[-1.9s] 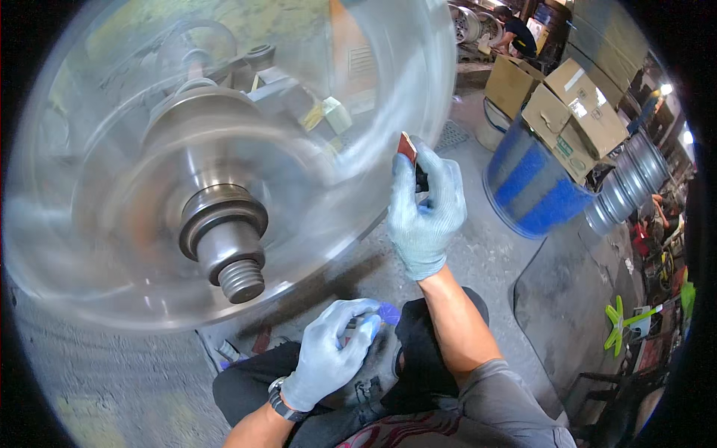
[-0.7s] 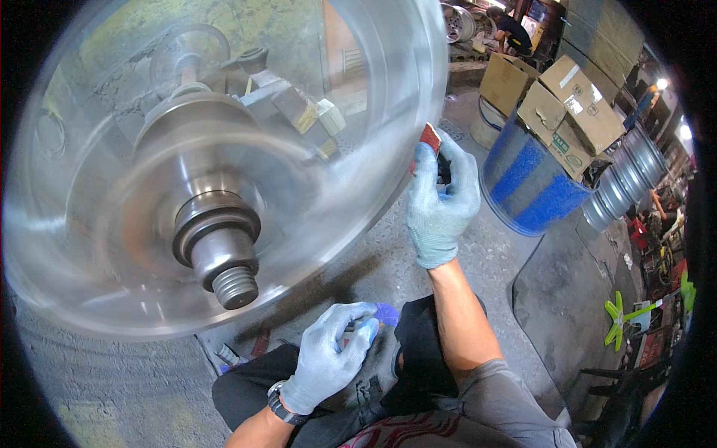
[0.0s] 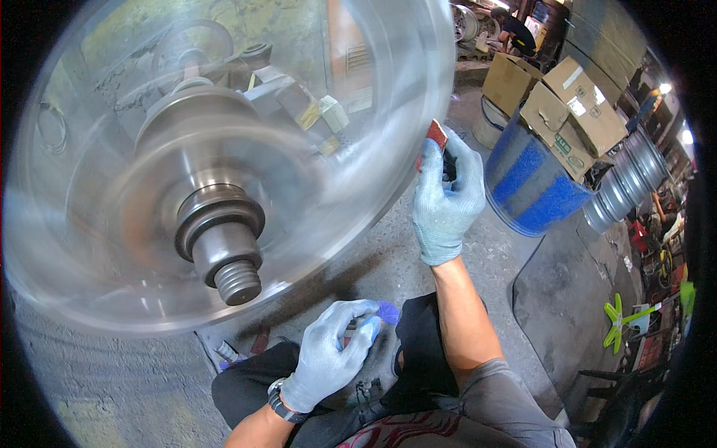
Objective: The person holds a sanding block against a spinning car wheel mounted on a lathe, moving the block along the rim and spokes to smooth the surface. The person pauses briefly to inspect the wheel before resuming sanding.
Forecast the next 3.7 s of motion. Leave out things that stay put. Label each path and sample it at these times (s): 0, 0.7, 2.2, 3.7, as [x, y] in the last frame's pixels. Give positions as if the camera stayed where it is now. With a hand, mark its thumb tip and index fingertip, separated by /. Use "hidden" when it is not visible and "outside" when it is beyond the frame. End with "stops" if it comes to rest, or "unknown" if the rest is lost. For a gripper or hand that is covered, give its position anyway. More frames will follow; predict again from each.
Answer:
red sanding block: [436, 137] [423, 141] [380, 157] [403, 147]
right hand: [429, 147]/[438, 130] [417, 153]/[425, 135] [376, 173]/[382, 147] [400, 160]/[406, 140]

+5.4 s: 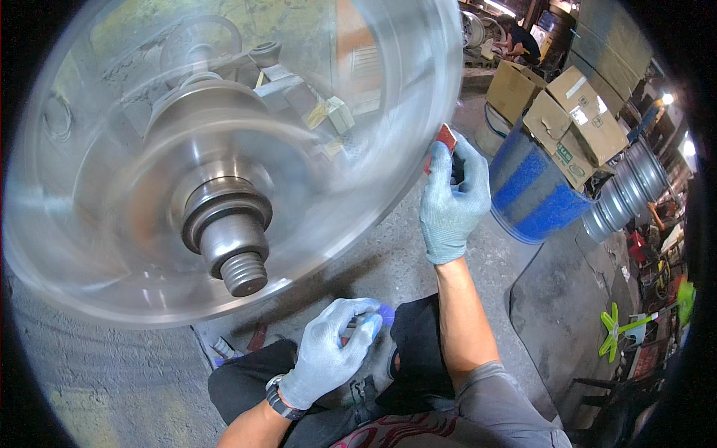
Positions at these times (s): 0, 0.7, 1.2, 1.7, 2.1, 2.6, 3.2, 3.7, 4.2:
red sanding block: [445, 140] [423, 147] [407, 153] [392, 160] [390, 161] [407, 154] [421, 148] [433, 145] [441, 141]
right hand: [436, 150]/[445, 135] [417, 160]/[426, 143] [402, 166]/[410, 151] [392, 173]/[394, 151] [390, 176]/[391, 153] [403, 165]/[408, 146] [417, 160]/[423, 141] [427, 155]/[435, 138] [434, 152]/[442, 135]

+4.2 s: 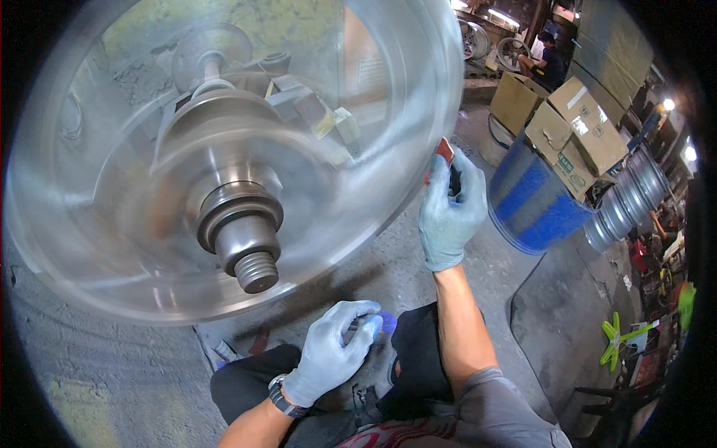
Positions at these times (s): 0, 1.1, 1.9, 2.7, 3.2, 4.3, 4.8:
red sanding block: [444, 152] [420, 160] [394, 167] [400, 165] [412, 160] [439, 154] [446, 153]
right hand: [437, 162]/[445, 146] [414, 169]/[422, 155] [391, 180]/[396, 160] [397, 179]/[403, 160] [407, 173]/[415, 155] [431, 163]/[441, 149] [442, 160]/[449, 147]

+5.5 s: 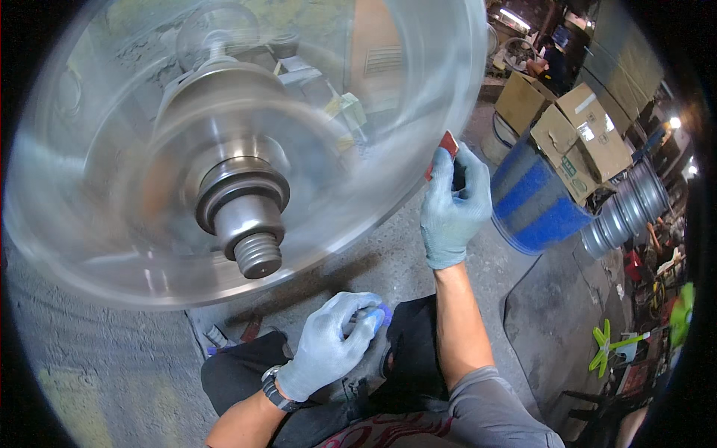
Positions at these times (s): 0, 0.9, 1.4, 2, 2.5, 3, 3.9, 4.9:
red sanding block: [447, 147] [403, 163] [440, 215] [381, 269] [359, 301] [329, 317] [366, 308] [349, 315]
silver alloy car wheel: [241, 137] [241, 137] [241, 137] [241, 137] [241, 137] [241, 137] [241, 137] [259, 138]
left hand: [373, 319]/[377, 301] [376, 318]/[378, 300] [383, 312]/[381, 288] [388, 294]/[378, 268] [358, 314]/[358, 291] [327, 328]/[323, 309] [362, 322]/[358, 300] [343, 330]/[346, 302]
right hand: [440, 155]/[450, 144] [401, 175]/[411, 156] [463, 210]/[426, 178] [392, 268]/[375, 254] [428, 143]/[422, 140] [360, 129]/[359, 117] [369, 137]/[364, 132] [460, 134]/[425, 121]

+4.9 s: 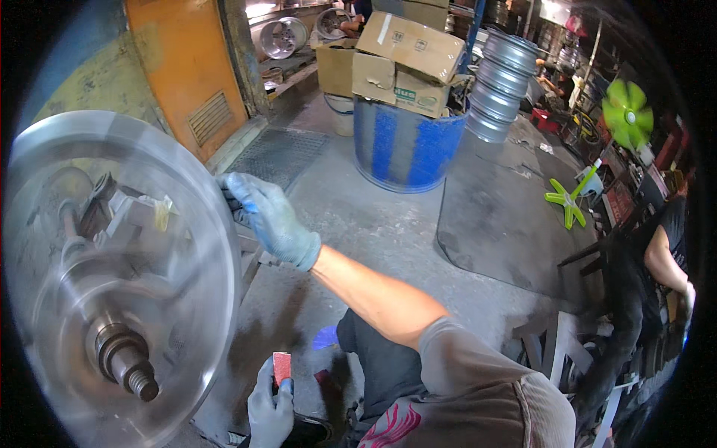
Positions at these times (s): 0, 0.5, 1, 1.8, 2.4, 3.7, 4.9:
red sanding block: [282, 368] [283, 364] [289, 360] stops
silver alloy car wheel: [118, 293] [116, 298] [102, 299] stops
left hand: [286, 383]/[273, 360] [288, 377]/[275, 354] [294, 376]/[277, 351] stops
right hand: [235, 176]/[211, 185] [233, 187]/[216, 200] [247, 179]/[223, 183] [276, 150]/[236, 156] [276, 149]/[235, 156] [273, 148]/[234, 153] [276, 143]/[235, 143]

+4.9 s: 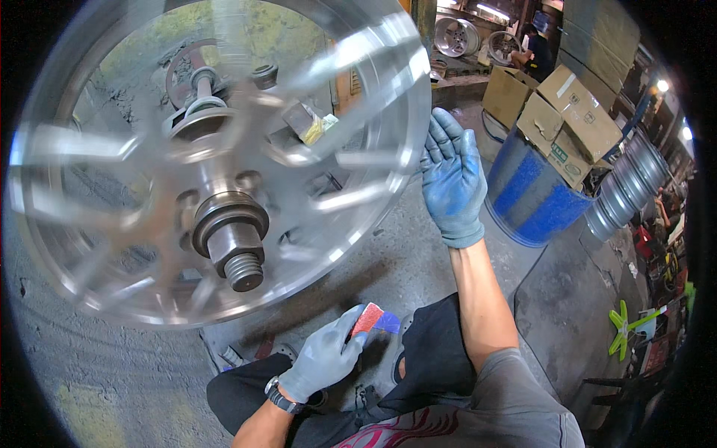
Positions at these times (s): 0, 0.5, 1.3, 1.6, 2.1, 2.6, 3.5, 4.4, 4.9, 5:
red sanding block: [366, 320] [367, 321] [369, 318] [372, 318] [373, 316] [379, 310] [370, 308] [365, 320] stops
silver alloy car wheel: [224, 166] [224, 166] [228, 164] [232, 160] [240, 157] [249, 149] [227, 156] stops
left hand: [364, 337]/[360, 308] [363, 338]/[358, 309] [367, 335]/[363, 305] [369, 334]/[367, 303] [370, 331]/[367, 300] [374, 327]/[371, 297] [367, 327]/[365, 297] [357, 333]/[362, 309] [348, 333]/[357, 308] [350, 333]/[358, 307]
right hand: [473, 134]/[437, 112] [475, 133]/[439, 110] [477, 136]/[437, 115] [472, 143]/[435, 127] [460, 144]/[427, 135] [451, 148]/[426, 151] [548, 160]/[509, 121] [605, 344]/[617, 332] [607, 351]/[617, 332] [606, 350]/[616, 331]

